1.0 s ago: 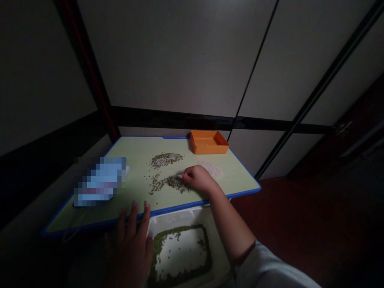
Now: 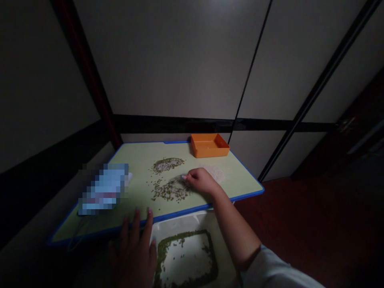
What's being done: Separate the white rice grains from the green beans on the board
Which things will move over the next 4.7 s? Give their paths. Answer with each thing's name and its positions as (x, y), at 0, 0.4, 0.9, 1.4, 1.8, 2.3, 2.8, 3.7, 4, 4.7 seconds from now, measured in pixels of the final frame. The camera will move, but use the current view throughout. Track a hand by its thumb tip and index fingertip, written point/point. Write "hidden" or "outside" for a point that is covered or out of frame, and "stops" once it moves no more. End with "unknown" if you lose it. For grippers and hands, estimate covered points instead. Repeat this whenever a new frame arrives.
left hand: (149, 241)/(152, 214) (145, 244)/(150, 215) (161, 237)/(154, 214) (169, 237)/(153, 216) (162, 238)/(155, 215) stops
right hand: (184, 179)/(189, 186) (188, 171)/(188, 178) (189, 173)/(190, 178) (184, 175)/(187, 182) (183, 178)/(188, 184) (183, 178)/(187, 185) (183, 178)/(188, 185) (184, 177)/(187, 184) (184, 177)/(188, 184) (188, 174)/(191, 181)

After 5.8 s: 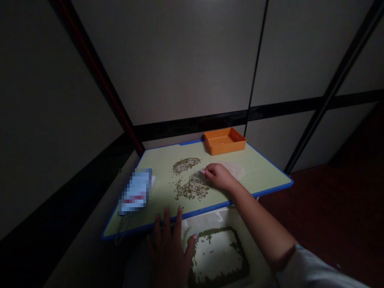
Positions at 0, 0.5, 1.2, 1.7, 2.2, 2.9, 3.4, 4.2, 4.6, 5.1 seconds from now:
clear plastic protractor: (199, 176) (199, 177) (200, 199) (202, 200) (197, 192) (193, 197) (203, 186) (206, 190) (208, 194) (204, 193)
right hand: (203, 172)/(207, 179) (202, 173)/(207, 180) (200, 197)/(204, 198) (202, 197)/(205, 197) (196, 190)/(202, 194) (191, 194)/(201, 196) (202, 185)/(210, 188) (206, 186)/(212, 190) (208, 190)/(213, 193) (205, 189)/(210, 193)

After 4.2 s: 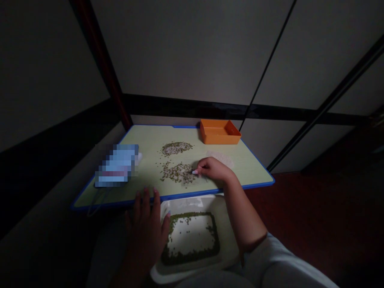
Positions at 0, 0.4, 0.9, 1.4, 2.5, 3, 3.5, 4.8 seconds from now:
clear plastic protractor: (193, 176) (194, 181) (190, 179) (187, 165) (203, 161) (196, 162) (204, 159) (197, 169)
right hand: (194, 173)/(199, 177) (195, 177)/(200, 181) (192, 175)/(196, 179) (191, 163)/(196, 169) (208, 157)/(211, 163) (199, 160)/(203, 166) (208, 156)/(211, 162) (200, 166)/(205, 172)

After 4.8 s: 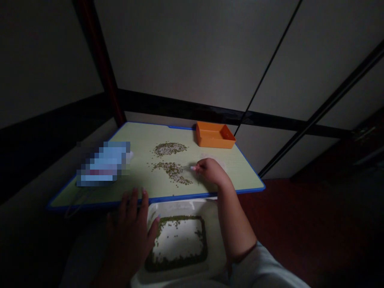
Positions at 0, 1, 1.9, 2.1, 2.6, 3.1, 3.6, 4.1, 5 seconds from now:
clear plastic protractor: (190, 171) (184, 179) (186, 178) (185, 180) (184, 180) (183, 179) (191, 185) (189, 180) (191, 177)
right hand: (193, 168)/(197, 175) (188, 176)/(193, 182) (188, 175)/(194, 181) (187, 176)/(192, 183) (187, 175)/(192, 182) (185, 176)/(191, 183) (193, 182)/(199, 186) (192, 177)/(198, 183) (192, 174)/(199, 181)

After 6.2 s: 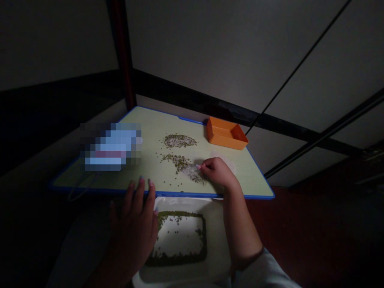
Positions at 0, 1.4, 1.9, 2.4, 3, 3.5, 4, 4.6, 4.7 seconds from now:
clear plastic protractor: (193, 170) (186, 168) (188, 170) (187, 175) (190, 172) (188, 173) (183, 172) (177, 171) (176, 171)
right hand: (198, 167)/(204, 176) (189, 165)/(196, 174) (193, 167)/(198, 176) (192, 171)/(197, 179) stops

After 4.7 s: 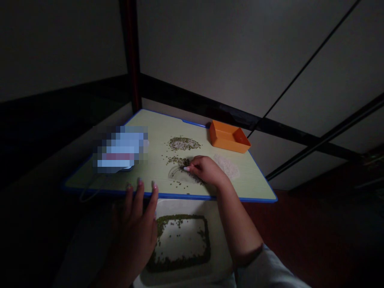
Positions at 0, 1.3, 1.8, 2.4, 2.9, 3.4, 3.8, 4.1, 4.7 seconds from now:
clear plastic protractor: (182, 173) (186, 185) (189, 185) (186, 181) (209, 165) (201, 170) (200, 172) (209, 167) (206, 173)
left hand: (151, 216)/(157, 187) (153, 211)/(156, 186) (156, 211)/(155, 188) (154, 212)/(155, 187) (168, 210)/(169, 187) (169, 208)/(170, 186) stops
right hand: (186, 169)/(194, 174) (187, 178)/(194, 182) (192, 179)/(197, 184) (190, 176)/(197, 182) (214, 164)/(216, 169) (205, 168)/(209, 176) (205, 170)/(209, 177) (214, 165)/(217, 173) (211, 170)/(214, 178)

